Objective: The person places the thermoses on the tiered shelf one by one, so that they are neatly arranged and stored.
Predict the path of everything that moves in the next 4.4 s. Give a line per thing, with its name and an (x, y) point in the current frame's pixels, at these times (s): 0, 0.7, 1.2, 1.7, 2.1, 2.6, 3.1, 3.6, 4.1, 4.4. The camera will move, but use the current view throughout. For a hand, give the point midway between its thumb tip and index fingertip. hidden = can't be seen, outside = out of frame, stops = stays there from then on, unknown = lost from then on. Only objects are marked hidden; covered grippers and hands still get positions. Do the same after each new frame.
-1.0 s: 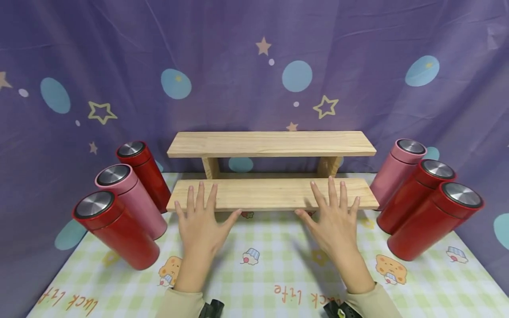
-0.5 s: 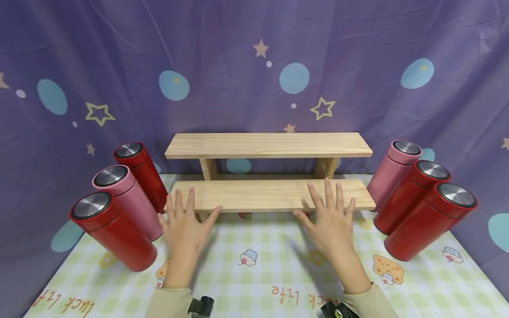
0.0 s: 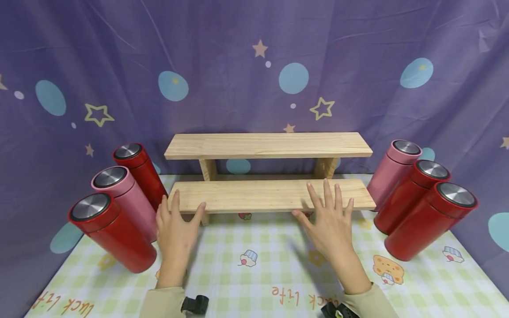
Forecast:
right hand: (295, 197) (298, 195) (305, 189) (319, 199) (356, 228) (408, 240) (438, 241) (434, 231) (423, 222) (424, 222)

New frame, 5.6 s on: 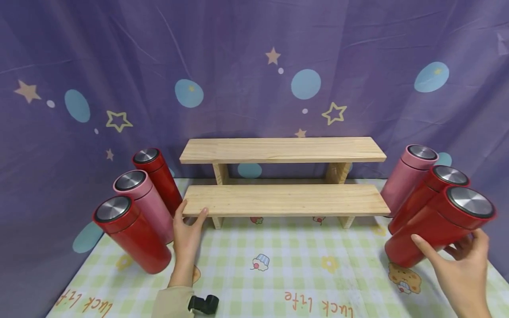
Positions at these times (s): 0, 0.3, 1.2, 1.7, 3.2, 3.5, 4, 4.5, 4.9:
red thermos with steel lid: (438, 227) (422, 220) (383, 193) (366, 186) (350, 156) (347, 147) (346, 129) (343, 114) (339, 105)
right hand: (432, 228) (415, 220) (376, 193) (360, 183) (344, 150) (341, 141) (340, 123) (337, 107) (333, 97)

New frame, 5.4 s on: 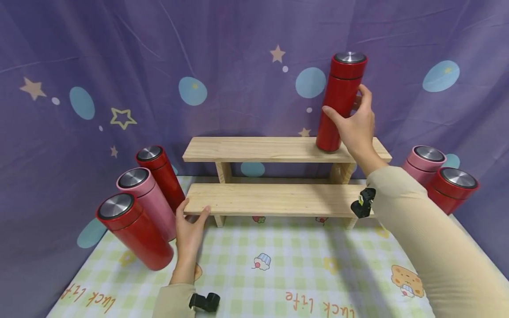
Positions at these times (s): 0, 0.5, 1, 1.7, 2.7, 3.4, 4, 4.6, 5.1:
right hand: (335, 94) (337, 96) (336, 97) (350, 103) (374, 166) (404, 212) (436, 226) (448, 222) (437, 210)

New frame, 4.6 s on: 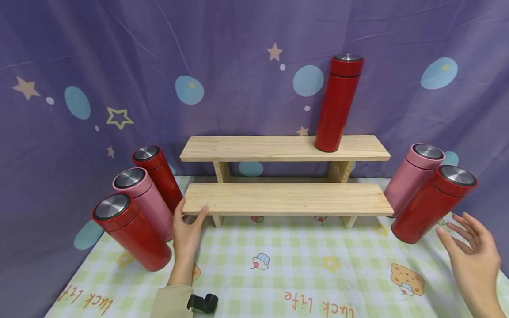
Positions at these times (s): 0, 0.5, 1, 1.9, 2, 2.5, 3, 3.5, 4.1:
red thermos with steel lid: (433, 204) (433, 204) (431, 203) (434, 205) (441, 203) (448, 200) (422, 197) (393, 186) (358, 166)
right hand: (448, 220) (436, 208) (422, 204) (427, 203) (431, 203) (436, 201) (409, 201) (382, 190) (349, 169)

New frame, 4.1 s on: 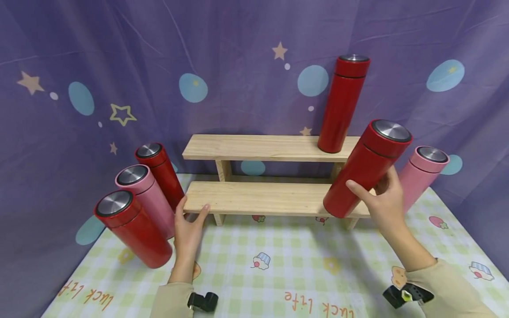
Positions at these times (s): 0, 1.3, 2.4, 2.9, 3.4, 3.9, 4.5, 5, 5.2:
red thermos with steel lid: (367, 169) (324, 116) (301, 102) (298, 102) stops
right hand: (352, 170) (312, 114) (292, 95) unknown

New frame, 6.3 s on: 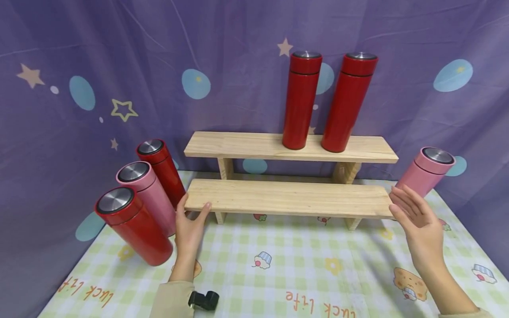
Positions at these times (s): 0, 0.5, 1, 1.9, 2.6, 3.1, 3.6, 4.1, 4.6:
pink thermos with steel lid: (422, 181) (422, 181) (422, 181) (422, 181) (422, 183) (422, 183) (422, 183) (430, 184) (442, 183)
right hand: (391, 197) (412, 202) (426, 201) (422, 187) (407, 183) (405, 182) (405, 182) (414, 183) (427, 184)

